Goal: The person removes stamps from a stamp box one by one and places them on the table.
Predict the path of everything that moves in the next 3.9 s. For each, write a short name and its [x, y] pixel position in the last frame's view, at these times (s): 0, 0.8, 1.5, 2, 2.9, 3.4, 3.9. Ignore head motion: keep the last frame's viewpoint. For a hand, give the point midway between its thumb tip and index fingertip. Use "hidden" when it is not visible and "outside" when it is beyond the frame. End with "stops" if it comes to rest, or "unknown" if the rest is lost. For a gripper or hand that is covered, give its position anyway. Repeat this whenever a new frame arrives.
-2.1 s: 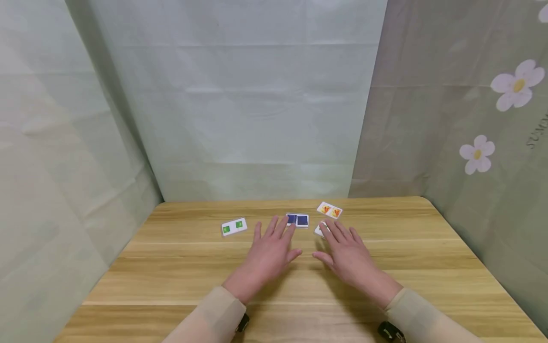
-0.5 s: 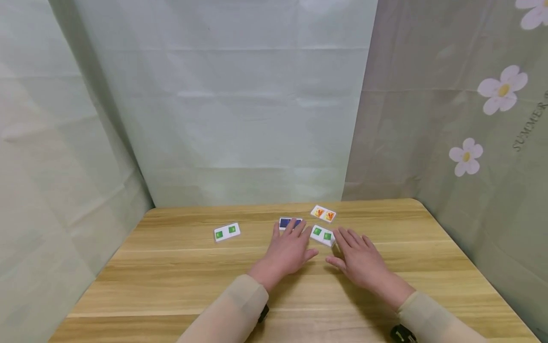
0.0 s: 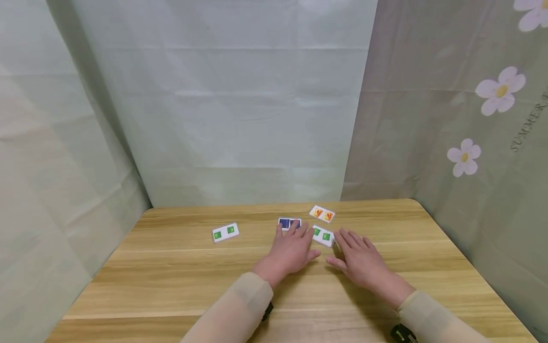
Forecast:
white stamp box base: [322, 235] [322, 235] [323, 237] [322, 240] [313, 249] [305, 256] [300, 263]
clear plastic box lid: [322, 234] [322, 234] [323, 236] [322, 239] [313, 248] [305, 255] [300, 262]
green stamp: [326, 236] [326, 236] [326, 238] [326, 240] [316, 247] [310, 253] [305, 259]
green stamp: [317, 232] [317, 232] [316, 233] [314, 236] [305, 245] [298, 251] [293, 257]
left hand: [307, 242] [310, 245] [310, 248] [308, 251] [300, 263] [293, 272] [288, 281]
right hand: [323, 247] [321, 251] [320, 253] [319, 256] [314, 264] [307, 269] [303, 276]

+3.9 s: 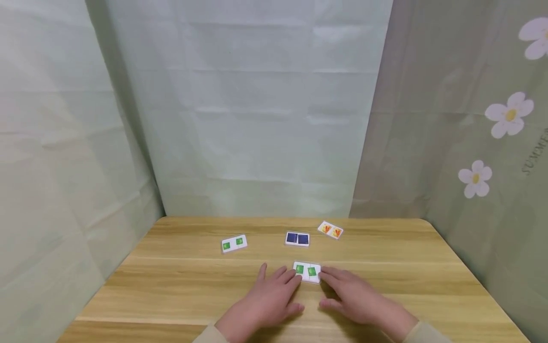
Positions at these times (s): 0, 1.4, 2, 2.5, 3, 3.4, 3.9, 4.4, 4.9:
left hand: [294, 294] [286, 295] [288, 281] [291, 280] stops
right hand: [309, 290] [306, 288] [306, 281] stops

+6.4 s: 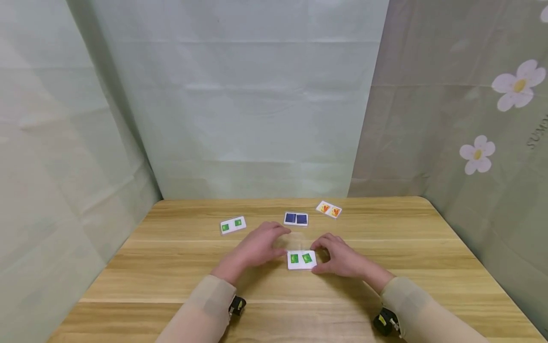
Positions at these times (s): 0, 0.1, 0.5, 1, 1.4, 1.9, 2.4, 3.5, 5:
left hand: [279, 242] [278, 240] [274, 236] [274, 236] [274, 236] [274, 238] [276, 236] [284, 258] [283, 262]

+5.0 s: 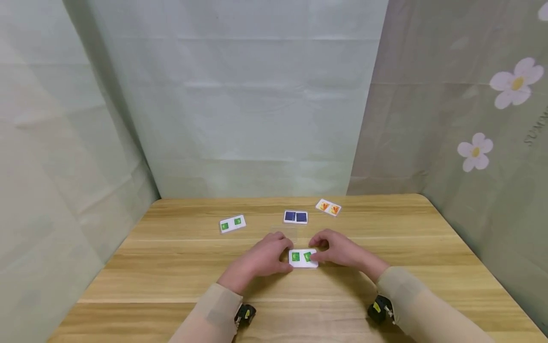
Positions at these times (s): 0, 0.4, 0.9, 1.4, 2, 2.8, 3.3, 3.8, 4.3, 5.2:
green stamp: [308, 256] [308, 257] [309, 255] [311, 252] [316, 244] [344, 231] [348, 231] stops
right hand: [300, 253] [299, 254] [300, 255] [302, 252] [308, 243] [336, 229] [341, 228] stops

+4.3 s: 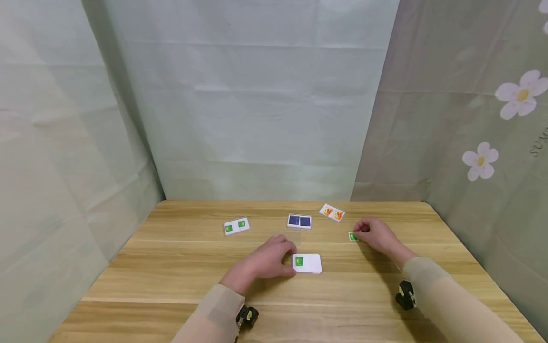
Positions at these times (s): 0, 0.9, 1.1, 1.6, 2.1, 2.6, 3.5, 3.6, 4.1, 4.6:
right hand: [346, 234] [345, 233] [346, 232] [333, 235] [310, 245] [296, 254] stops

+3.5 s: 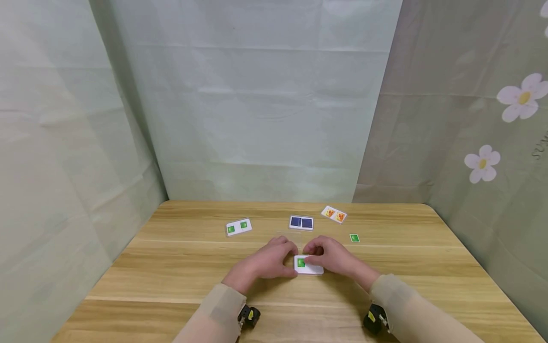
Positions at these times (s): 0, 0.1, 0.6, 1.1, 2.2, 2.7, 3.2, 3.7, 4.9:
green stamp: [301, 263] [301, 263] [302, 261] [303, 259] [306, 252] [311, 248] [327, 242] [348, 235] [367, 237]
right hand: [295, 258] [295, 259] [294, 260] [296, 258] [300, 252] [304, 246] [320, 240] [340, 233] [360, 235]

